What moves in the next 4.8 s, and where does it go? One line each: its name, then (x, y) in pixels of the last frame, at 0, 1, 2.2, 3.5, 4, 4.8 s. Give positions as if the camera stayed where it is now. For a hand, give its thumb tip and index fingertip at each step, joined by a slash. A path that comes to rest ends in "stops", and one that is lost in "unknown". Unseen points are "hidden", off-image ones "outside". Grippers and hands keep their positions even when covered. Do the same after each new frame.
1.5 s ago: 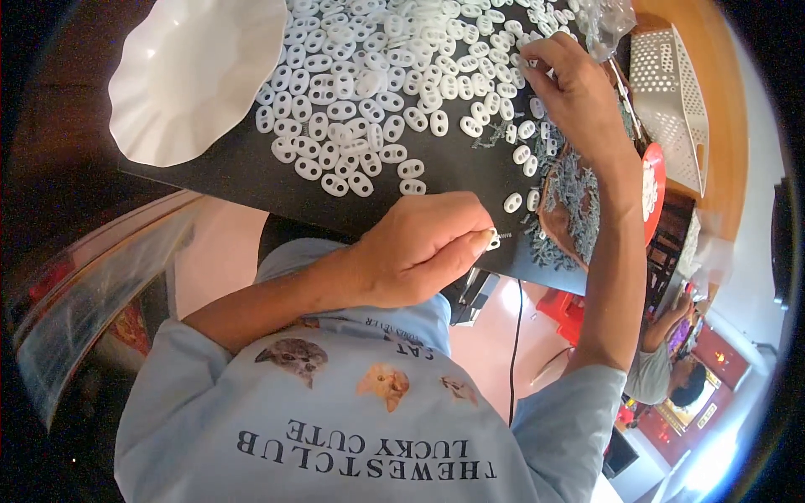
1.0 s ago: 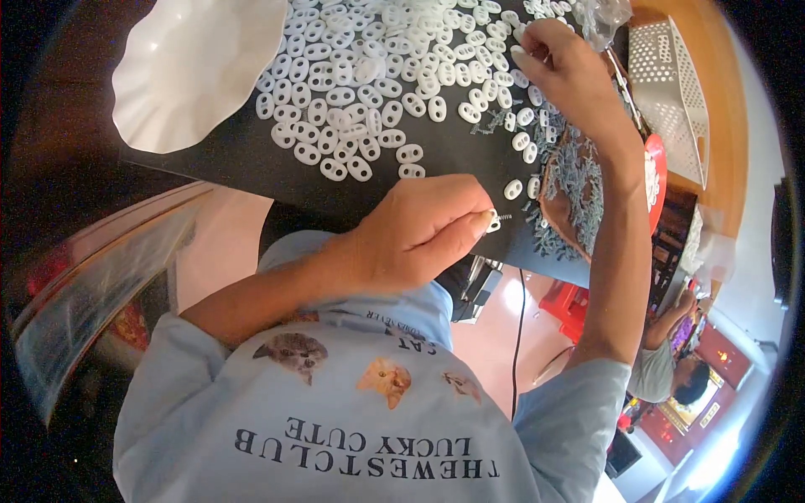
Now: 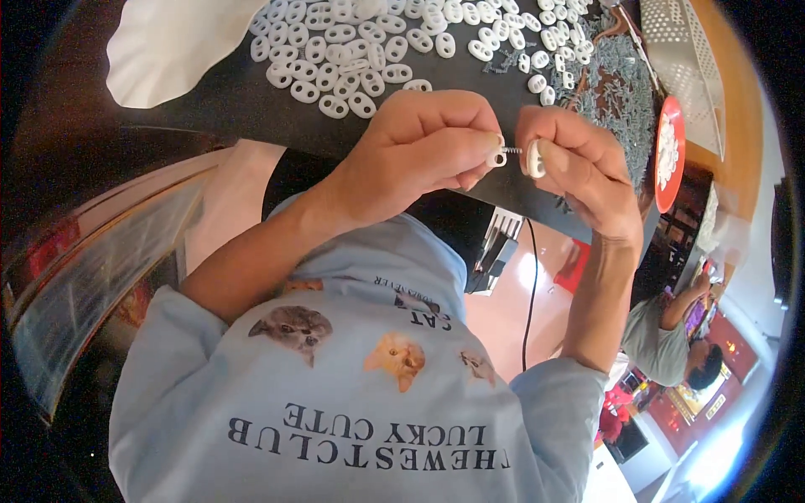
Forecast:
white cord lock plunger: (499, 155) (506, 161) (502, 176) hidden (514, 191) hidden
white oval cord lock housing: (535, 158) (518, 156) (516, 167) hidden (521, 181) hidden
left hand: (486, 139)/(486, 163) (497, 155)/(488, 181) (507, 146)/(507, 163) (466, 134)/(469, 159) (510, 169)/(494, 187) (521, 168)/(496, 178)
right hand: (544, 150)/(527, 156) (525, 152)/(511, 160) (506, 188)/(529, 162) (462, 186)/(496, 167) (553, 178)/(530, 183) (661, 123)/(660, 138)

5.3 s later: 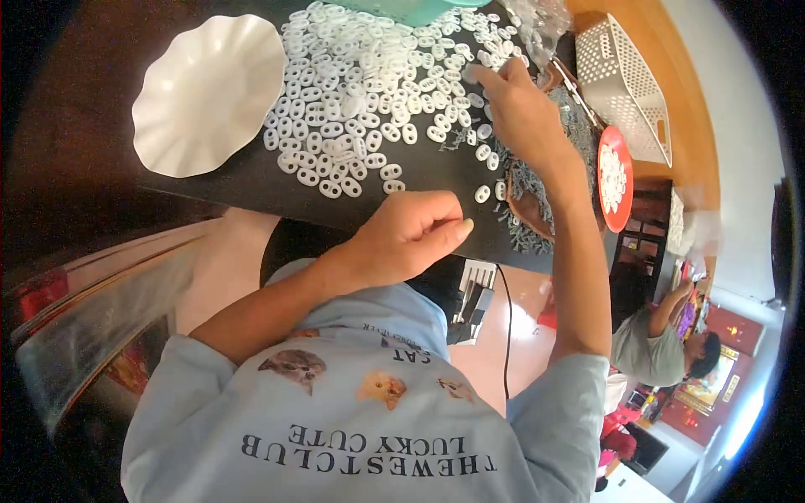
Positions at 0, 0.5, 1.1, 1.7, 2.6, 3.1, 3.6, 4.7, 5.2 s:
white cord lock plunger: hidden hidden hidden hidden (476, 236) (486, 231) (483, 219) (474, 218) (476, 218)
left hand: (465, 229)/(444, 240) (468, 232)/(444, 239) (468, 229)/(448, 237) (453, 209)/(455, 209) (470, 242)/(465, 249) (481, 230)/(473, 242) (477, 221)/(471, 233) (468, 216)/(463, 230) (468, 217)/(465, 230)
right hand: (500, 89)/(483, 69) (477, 56)/(477, 47) (486, 71)/(500, 74) (479, 219)/(492, 218) (488, 246)/(495, 243) (575, 146)/(572, 131) (561, 130)/(562, 122) (549, 130)/(550, 123) (547, 125)/(549, 121)

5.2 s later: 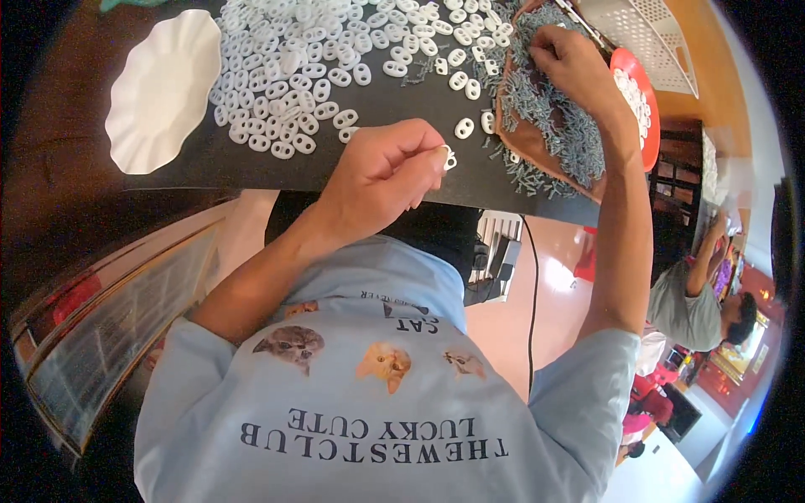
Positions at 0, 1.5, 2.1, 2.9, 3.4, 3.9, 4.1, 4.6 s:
white cord lock plunger: (449, 158) (456, 141) (457, 149) (450, 149) (435, 156) (434, 138) stops
left hand: (438, 158)/(438, 175) (442, 136)/(453, 150) (451, 144)/(452, 163) (443, 142)/(441, 165) (427, 148)/(427, 172) (422, 137)/(425, 157) (426, 140)/(425, 156) (425, 143)/(424, 155)
right hand: (539, 48)/(542, 44) (479, 128)/(484, 128) (470, 134)/(478, 141) (465, 139)/(471, 150) (446, 141)/(457, 153) outside outside outside

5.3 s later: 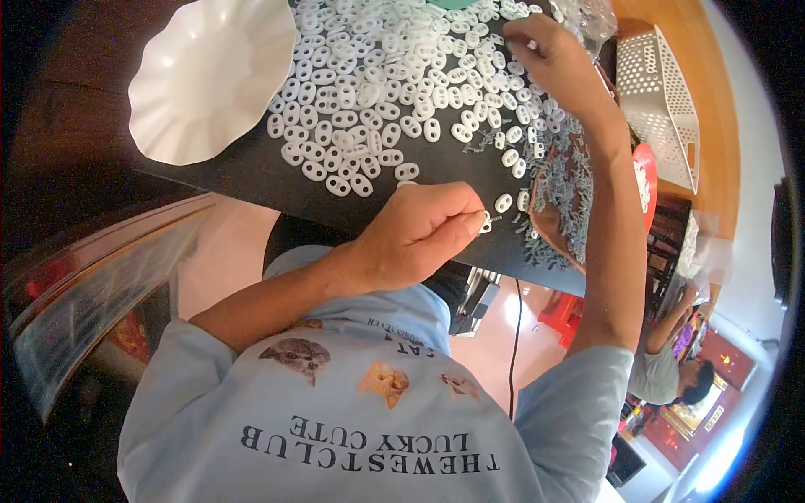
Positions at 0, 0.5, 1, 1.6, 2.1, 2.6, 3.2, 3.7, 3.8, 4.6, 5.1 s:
white oval cord lock housing: hidden hidden hidden hidden hidden (501, 41) (525, 133) (508, 211) (507, 212) (494, 212) (499, 218)
right hand: (517, 46)/(510, 31) (523, 48)/(520, 37) (514, 46)/(515, 39) (536, 42)/(525, 26) (524, 43)/(523, 33) (508, 40)/(509, 31) (529, 136)/(537, 141) (518, 208)/(519, 215) (516, 209)/(518, 217) (500, 212)/(501, 218) (477, 237)/(502, 213)

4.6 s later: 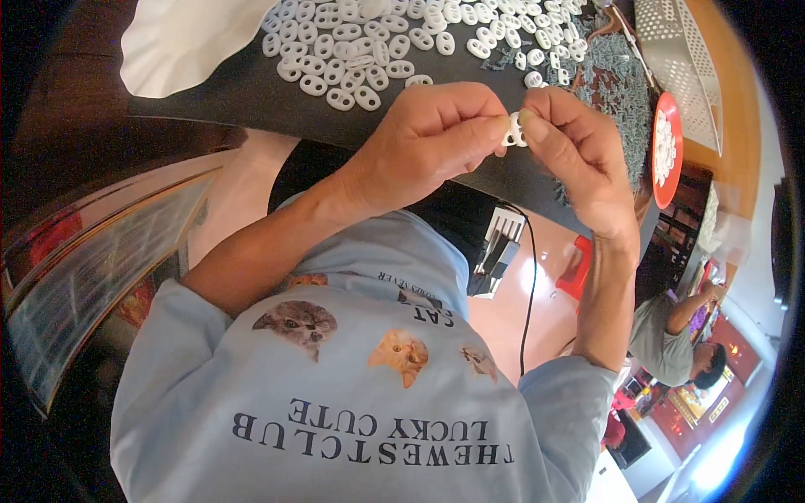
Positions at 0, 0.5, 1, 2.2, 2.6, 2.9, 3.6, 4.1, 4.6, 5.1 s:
white cord lock plunger: (508, 135) (511, 139) (512, 157) hidden hidden hidden (530, 166) hidden hidden hidden
white oval cord lock housing: (518, 128) (524, 134) (523, 149) hidden hidden hidden (538, 165) hidden hidden hidden
left hand: (505, 129)/(495, 156) (503, 118)/(502, 151) (514, 135)/(505, 156) (496, 146)/(479, 160) (502, 144)/(483, 156) (498, 149)/(482, 157) (513, 152)/(498, 165) (512, 166)/(489, 171) (511, 179)/(492, 179) (511, 176)/(492, 175)
right hand: (525, 126)/(526, 138) (500, 159)/(528, 129) (504, 173)/(527, 139) (489, 169)/(515, 158) (498, 166)/(520, 157) (500, 164)/(517, 154) (559, 161)/(551, 166) (661, 124)/(658, 143) outside outside

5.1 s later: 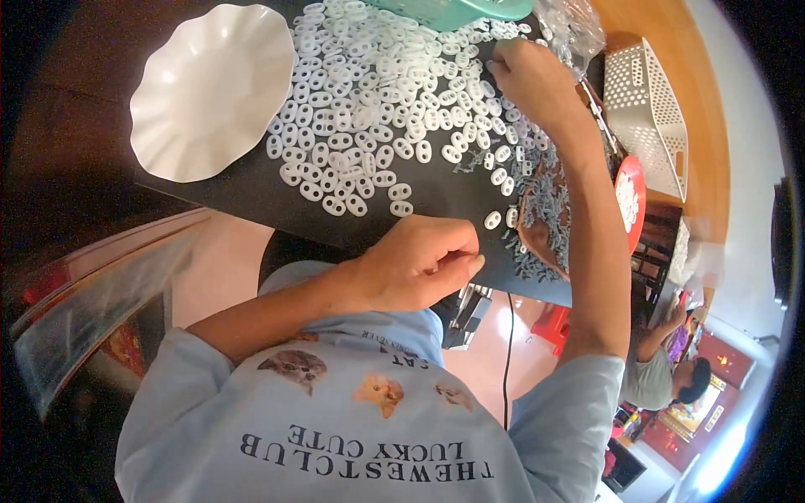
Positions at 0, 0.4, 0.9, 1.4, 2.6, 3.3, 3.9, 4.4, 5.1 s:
white cord lock plunger: hidden hidden hidden (487, 254) (485, 255) (497, 239) (496, 245) (494, 245) (490, 251)
left hand: (475, 266)/(460, 265) (469, 256)/(462, 259) (484, 242)/(492, 241) (483, 251)/(481, 261) (478, 258)/(469, 268) (487, 238)/(488, 247) (489, 244)/(487, 254) (488, 242)/(485, 256) (485, 246)/(479, 260)
right hand: (498, 64)/(504, 60) (512, 82)/(515, 77) (495, 250)/(506, 233) (517, 274)/(522, 251) (585, 184)/(587, 178) (533, 228)/(529, 230) (514, 233)/(508, 233) (507, 232)/(502, 239) (506, 243)/(496, 248)

